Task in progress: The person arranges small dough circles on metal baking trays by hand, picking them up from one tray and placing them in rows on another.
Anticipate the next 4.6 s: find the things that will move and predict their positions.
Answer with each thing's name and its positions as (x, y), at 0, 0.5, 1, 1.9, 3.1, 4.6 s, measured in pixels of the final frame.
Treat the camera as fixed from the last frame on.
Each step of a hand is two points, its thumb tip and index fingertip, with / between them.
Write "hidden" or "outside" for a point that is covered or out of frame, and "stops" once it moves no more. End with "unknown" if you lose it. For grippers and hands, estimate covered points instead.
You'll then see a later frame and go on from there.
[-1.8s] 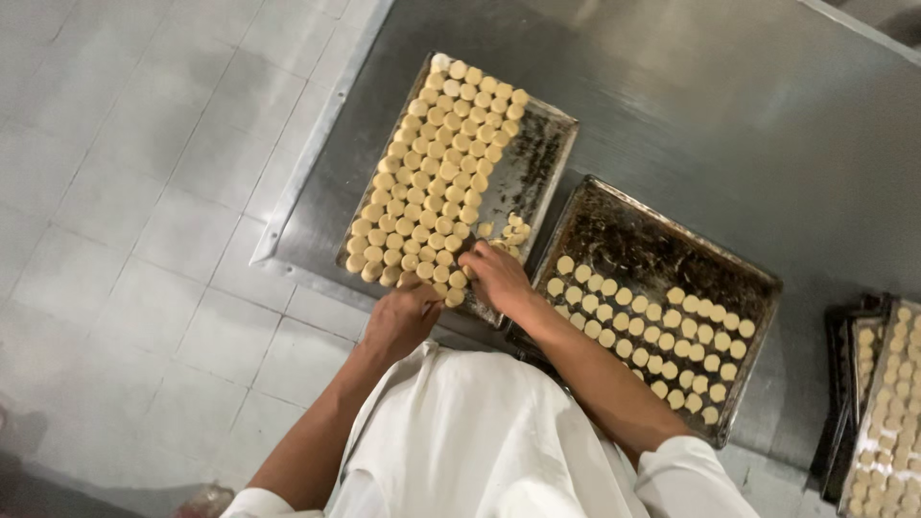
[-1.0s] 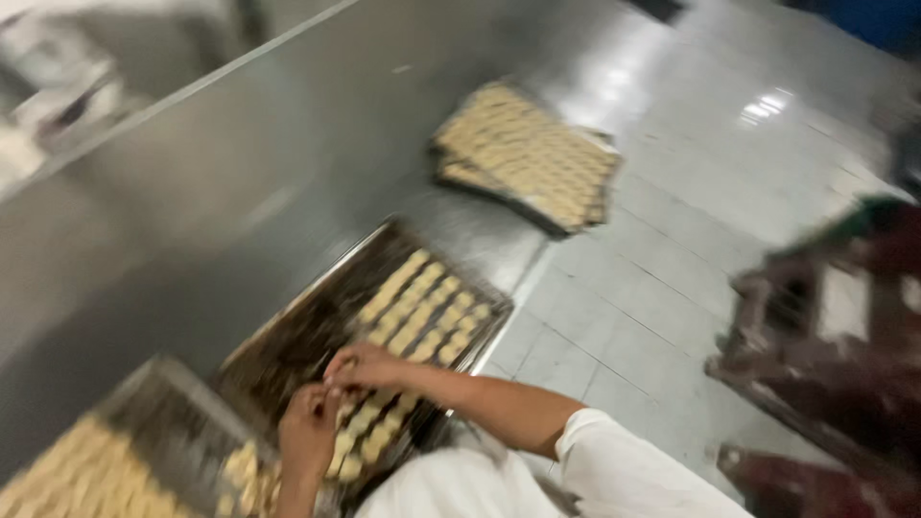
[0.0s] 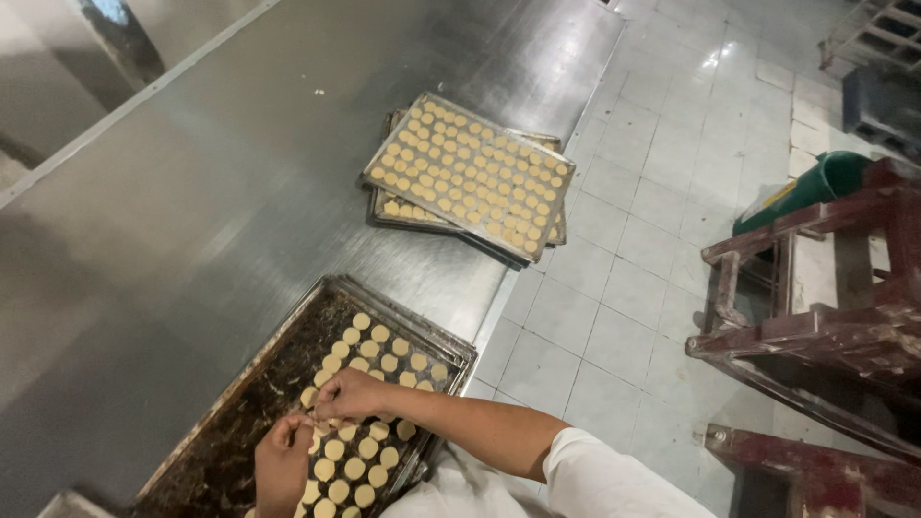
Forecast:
small stack of dough circles: (325, 419) (364, 392) (339, 406) (315, 438) (317, 461) (311, 449)
left hand: (306, 418)/(313, 427) (261, 470)/(262, 465) (322, 414)/(322, 415) (302, 451)/(301, 450) (290, 491)/(287, 492) (300, 454)/(298, 456)
right hand: (316, 414)/(319, 417) (354, 380)/(356, 386) (339, 401)/(346, 408) (324, 434)/(315, 427) (311, 459)/(304, 452) (313, 445)/(319, 446)

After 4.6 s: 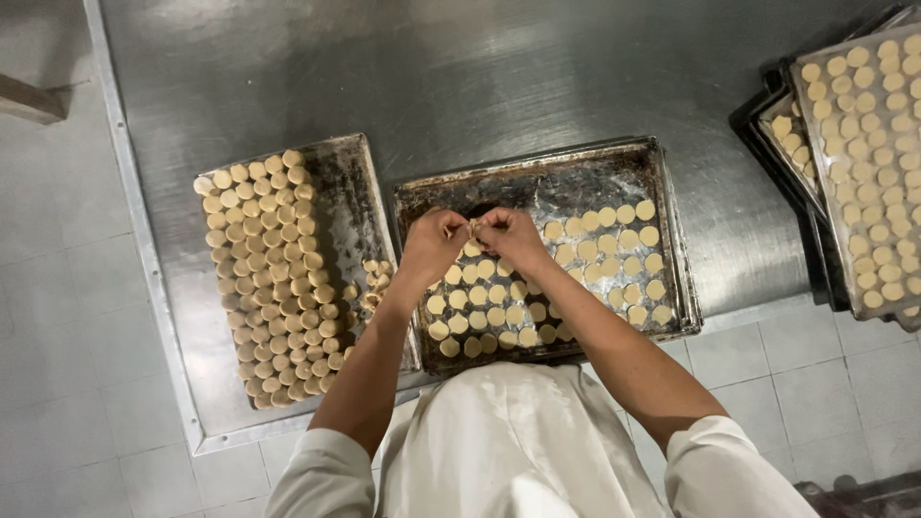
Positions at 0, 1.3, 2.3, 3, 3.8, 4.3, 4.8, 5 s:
small stack of dough circles: (475, 230) (510, 209) (540, 203) (567, 201) (594, 180) (581, 178) (578, 185) (567, 185)
left hand: (467, 228)/(463, 228) (502, 205)/(500, 209) (523, 203)/(509, 207) (544, 192)/(527, 197) (584, 180)/(572, 182) (576, 173)/(573, 172) (544, 166)/(537, 168) (562, 180)/(558, 177)
right hand: (476, 227)/(479, 232) (515, 205)/(508, 198) (536, 208)/(534, 191) (562, 205)/(561, 186) (594, 188)/(591, 173) (583, 184)/(589, 181) (576, 182)/(576, 185) (570, 187)/(568, 189)

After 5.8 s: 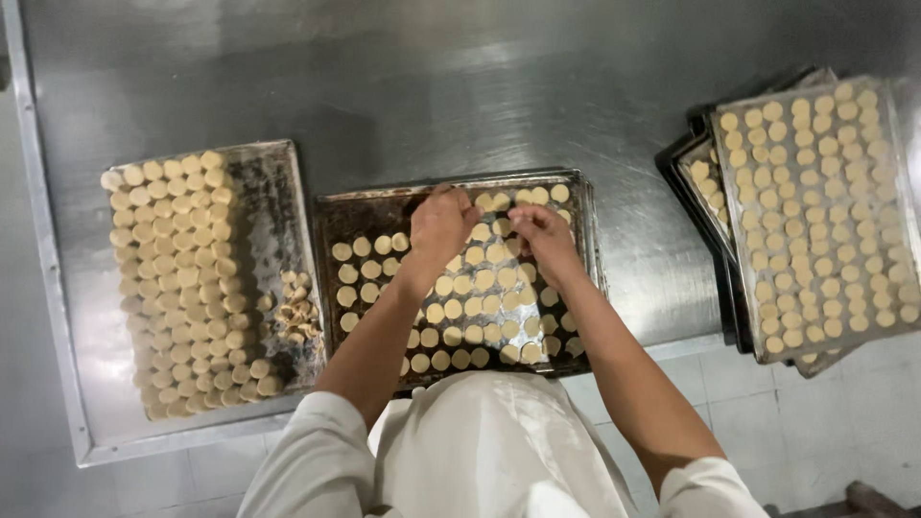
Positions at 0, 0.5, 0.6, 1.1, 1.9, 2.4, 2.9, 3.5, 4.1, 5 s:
small stack of dough circles: hidden hidden hidden (247, 378) (263, 386) (323, 314) (383, 308) (389, 277) (406, 288) (402, 264)
left hand: (481, 209)/(464, 211) (396, 294)/(392, 292) (364, 302)/(361, 297) (204, 386)/(199, 385) (217, 412)/(215, 407) (277, 358)/(274, 351) (365, 311)/(364, 310) (374, 285)/(374, 283) (361, 277)/(363, 277) (358, 275)/(353, 275)
right hand: (516, 217)/(509, 214) (451, 259)/(446, 254) (409, 273)/(407, 269) (274, 390)/(243, 362) (281, 399)/(264, 378) (317, 323)/(312, 306) (389, 303)/(387, 295) (391, 279)/(388, 264) (395, 270)/(399, 273) (399, 266)/(407, 244)

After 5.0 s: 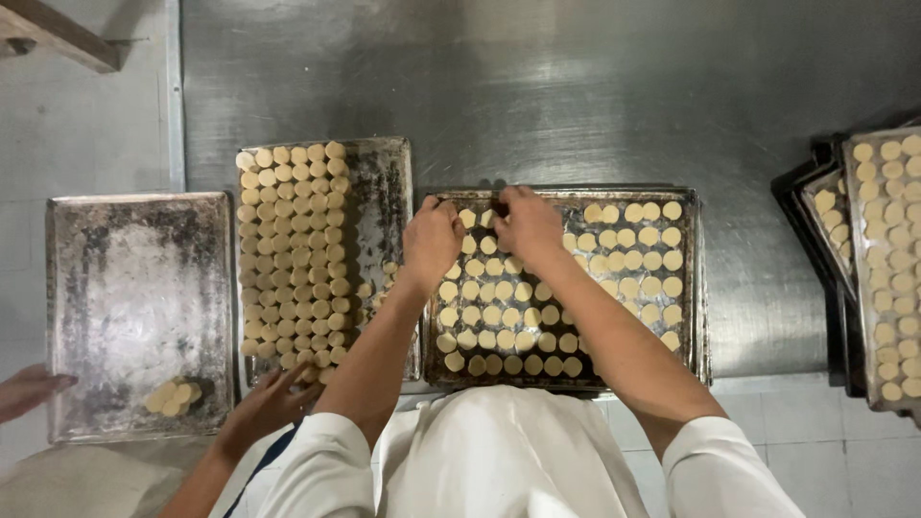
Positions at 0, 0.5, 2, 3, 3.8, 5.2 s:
dark baking tray: (561, 288) (561, 288) (561, 288) (561, 288) (540, 263) (855, 243)
small stack of dough circles: (498, 216) (512, 215) (557, 207) (547, 206) hidden hidden
left hand: (456, 221)/(450, 221) (499, 221)/(495, 220) (545, 204)/(544, 203) (523, 213)/(529, 193) (420, 311)/(416, 296) (714, 137)/(692, 134)
right hand: (495, 219)/(504, 198) (511, 220)/(508, 205) (563, 214)/(560, 197) (550, 206)/(556, 201) (683, 329)/(689, 327) (853, 373)/(848, 373)

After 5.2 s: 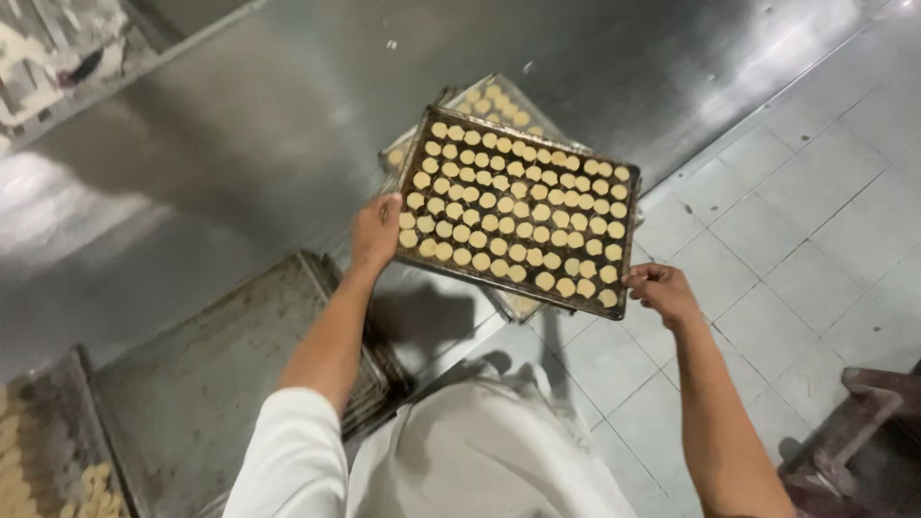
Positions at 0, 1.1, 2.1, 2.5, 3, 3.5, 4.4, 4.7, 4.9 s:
dark baking tray: (514, 211) (485, 204) stops
small stack of dough circles: hidden (377, 361) (395, 377) (404, 377) (377, 389) (356, 398) (357, 391) (349, 399) (345, 396)
left hand: (397, 196)/(393, 199) (356, 380)/(353, 378) (381, 391)/(380, 391) (366, 387)/(364, 387) (358, 392)/(355, 395) (340, 408)/(341, 405) (329, 411)/(326, 411) stops
right hand: (626, 279)/(627, 280) (370, 376)/(370, 361) (409, 380)/(407, 381) (409, 377)/(408, 380) (378, 391)/(377, 387) (364, 400)/(360, 386) (354, 394)/(351, 383) stops

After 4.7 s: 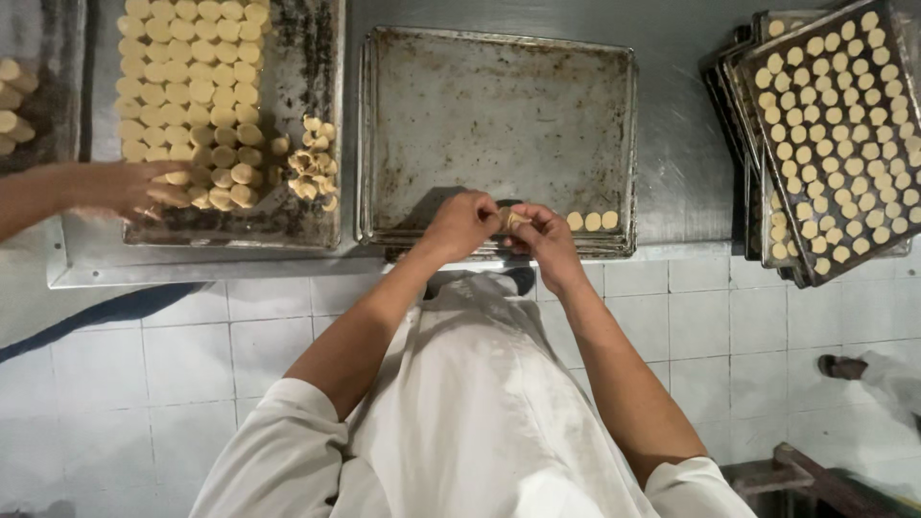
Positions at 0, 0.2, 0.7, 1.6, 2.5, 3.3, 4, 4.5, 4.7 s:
small stack of dough circles: (514, 220) (515, 216) (495, 225) (463, 222) (445, 211) (445, 214) (448, 206) hidden hidden
left hand: (497, 218)/(492, 216) (498, 221)/(496, 216) (482, 225)/(480, 220) (433, 222)/(427, 223) (410, 208)/(410, 204) (433, 213)/(425, 211) (422, 212)/(419, 210) (279, 251)/(274, 248) (238, 272)/(225, 266)
right hand: (516, 223)/(513, 210) (514, 222)/(513, 210) (497, 228)/(493, 217) (463, 227)/(458, 214) (449, 211)/(453, 203) (450, 216)/(454, 217) (456, 219)/(459, 212) (569, 366)/(506, 316) (575, 425)/(512, 339)

